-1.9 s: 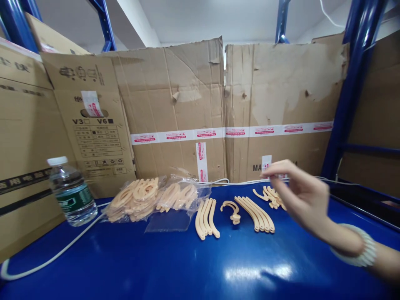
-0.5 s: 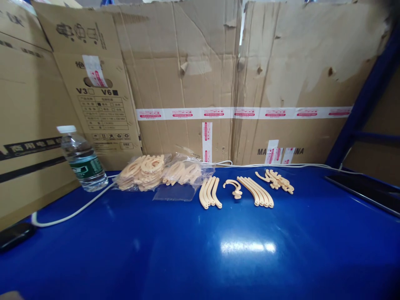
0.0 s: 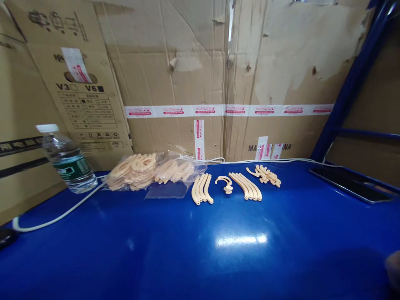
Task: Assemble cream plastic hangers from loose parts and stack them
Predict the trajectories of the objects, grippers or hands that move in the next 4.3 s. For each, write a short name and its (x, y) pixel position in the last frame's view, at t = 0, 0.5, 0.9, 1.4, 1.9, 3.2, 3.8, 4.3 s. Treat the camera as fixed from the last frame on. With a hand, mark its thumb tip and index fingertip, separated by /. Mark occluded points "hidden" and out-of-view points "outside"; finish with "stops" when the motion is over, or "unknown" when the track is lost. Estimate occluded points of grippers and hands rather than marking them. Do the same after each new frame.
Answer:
cream plastic hanger hook: (225, 179) (225, 179) (225, 179) (232, 177) (231, 189) (235, 196) stops
cream curved hanger arm: (194, 190) (194, 190) (194, 190) (194, 188) (196, 189) (191, 224) (191, 229) (191, 225)

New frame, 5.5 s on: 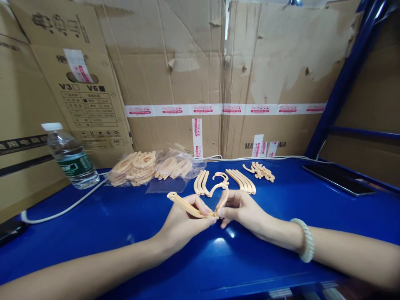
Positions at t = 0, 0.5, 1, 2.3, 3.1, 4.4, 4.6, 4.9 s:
cream plastic hanger hook: (225, 189) (225, 191) (226, 187) (210, 179) (206, 189) (204, 203) (206, 204) (210, 200)
cream curved hanger arm: (189, 208) (190, 212) (191, 196) (182, 193) (183, 196) (191, 205) (191, 203) (192, 201)
cream curved hanger arm: (237, 179) (237, 179) (237, 179) (236, 170) (224, 176) (230, 193) stops
left hand: (216, 218)/(205, 217) (216, 217)/(204, 222) (218, 213)/(206, 200) (211, 204)/(206, 199) (212, 213)/(206, 206) (217, 227)/(212, 218) (218, 228)/(213, 218) (219, 224)/(213, 218)
right hand: (212, 216)/(220, 212) (211, 219)/(219, 212) (213, 212)/(217, 210) (245, 168)/(242, 168) (231, 192)/(229, 170) (218, 220)/(219, 210) (218, 221)/(220, 213) (217, 223)/(218, 215)

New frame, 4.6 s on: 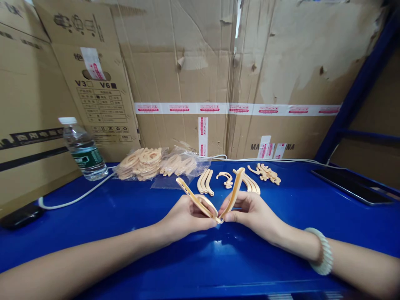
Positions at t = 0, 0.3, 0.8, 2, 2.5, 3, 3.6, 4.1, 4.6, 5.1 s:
cream plastic hanger hook: (209, 203) (213, 199) (219, 182) (231, 191) (227, 182) (224, 176) stops
cream curved hanger arm: (194, 200) (195, 198) (193, 194) (205, 213) (206, 198) (204, 191) (205, 195) (205, 194) (206, 191) (206, 190)
cream curved hanger arm: (234, 194) (234, 194) (243, 192) (248, 211) (245, 198) (242, 190) (243, 192) (243, 193) (243, 189) (244, 189)
left hand: (220, 226)/(216, 217) (221, 223)/(215, 216) (215, 211)/(210, 204) (194, 211)/(193, 213) (194, 196)/(195, 200) (192, 192)/(197, 194) (191, 195)/(197, 198) (192, 194)/(197, 197) (191, 193)/(198, 195) (189, 187)/(196, 188)
right hand: (221, 220)/(222, 212) (219, 221)/(221, 214) (225, 207)/(231, 200) (263, 215)/(266, 209) (258, 199)/(259, 197) (253, 190)/(254, 189) (254, 195)/(258, 192) (258, 194)/(259, 194) (258, 189)/(260, 189) (257, 183)/(258, 184)

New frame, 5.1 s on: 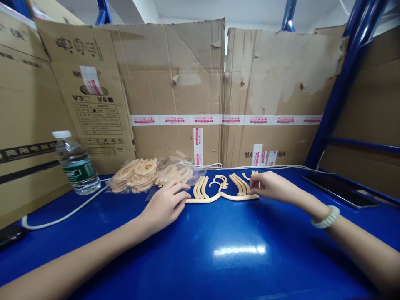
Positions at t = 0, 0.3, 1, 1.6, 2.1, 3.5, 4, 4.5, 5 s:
cream plastic hanger hook: (223, 177) (223, 177) (220, 176) (224, 171) (223, 179) (245, 164) (235, 189) (226, 195) (227, 196)
cream curved hanger arm: (195, 188) (195, 188) (196, 186) (207, 181) (202, 196) hidden (200, 209) (192, 217) (192, 223)
left hand: (185, 198)/(192, 199) (188, 190)/(191, 193) (195, 194)/(199, 194) (205, 198)/(211, 198) (201, 206)/(205, 207) unknown
right hand: (252, 191)/(253, 192) (238, 182)/(235, 182) (227, 183)/(224, 184) (231, 171)/(234, 170) (231, 185)/(228, 188) (233, 184)/(236, 178) (221, 208)/(222, 208) (221, 214)/(223, 217) (219, 216)/(223, 217)

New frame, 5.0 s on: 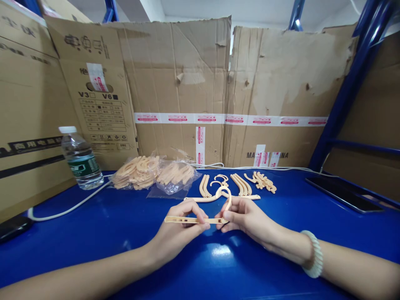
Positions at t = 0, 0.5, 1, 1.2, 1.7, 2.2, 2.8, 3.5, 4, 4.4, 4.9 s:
cream plastic hanger hook: (229, 194) (230, 196) (228, 197) (227, 196) (222, 197) (215, 190) (213, 190) (215, 192) (215, 193) (209, 195) (205, 204)
cream curved hanger arm: (193, 220) (191, 217) (192, 215) (192, 213) (195, 206) (192, 202) (190, 201) (191, 202) stops
cream curved hanger arm: (239, 183) (239, 183) (239, 183) (239, 183) (239, 183) (238, 181) (241, 181) (219, 181) (235, 185) (234, 195) (229, 196)
left hand: (207, 222)/(203, 226) (211, 222)/(203, 224) (213, 222)/(204, 224) (213, 221)/(204, 220) (217, 224)/(205, 206) (214, 216)/(201, 203) (212, 216)/(201, 202) (212, 217)/(201, 203) (213, 219)/(202, 204) (213, 221)/(203, 205) (215, 225)/(206, 212)
right hand: (220, 215)/(224, 216) (217, 214)/(222, 215) (216, 218)/(222, 217) (214, 219)/(221, 218) (213, 214)/(216, 215) (245, 191)/(238, 195) (240, 178)/(236, 180) (234, 186)/(232, 184) (225, 202)/(223, 195) (221, 215)/(219, 207) (218, 217)/(218, 205)

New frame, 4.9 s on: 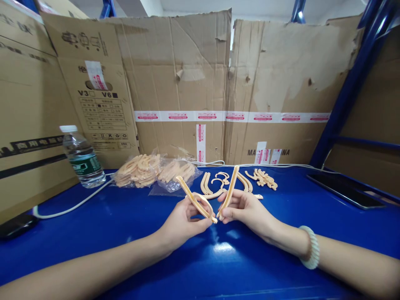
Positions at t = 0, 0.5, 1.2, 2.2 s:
cream plastic hanger hook: (206, 201) (208, 200) (223, 192) (229, 188)
cream curved hanger arm: (194, 201) (194, 200) (194, 200) (207, 205)
cream curved hanger arm: (230, 193) (232, 195) (233, 197) (245, 204)
left hand: (216, 221)/(207, 209) (216, 220)/(206, 209) (215, 219)/(203, 210) (194, 203)/(196, 208)
right hand: (219, 214)/(219, 202) (219, 218)/(220, 210) (216, 221)/(219, 213) (258, 205)/(258, 203)

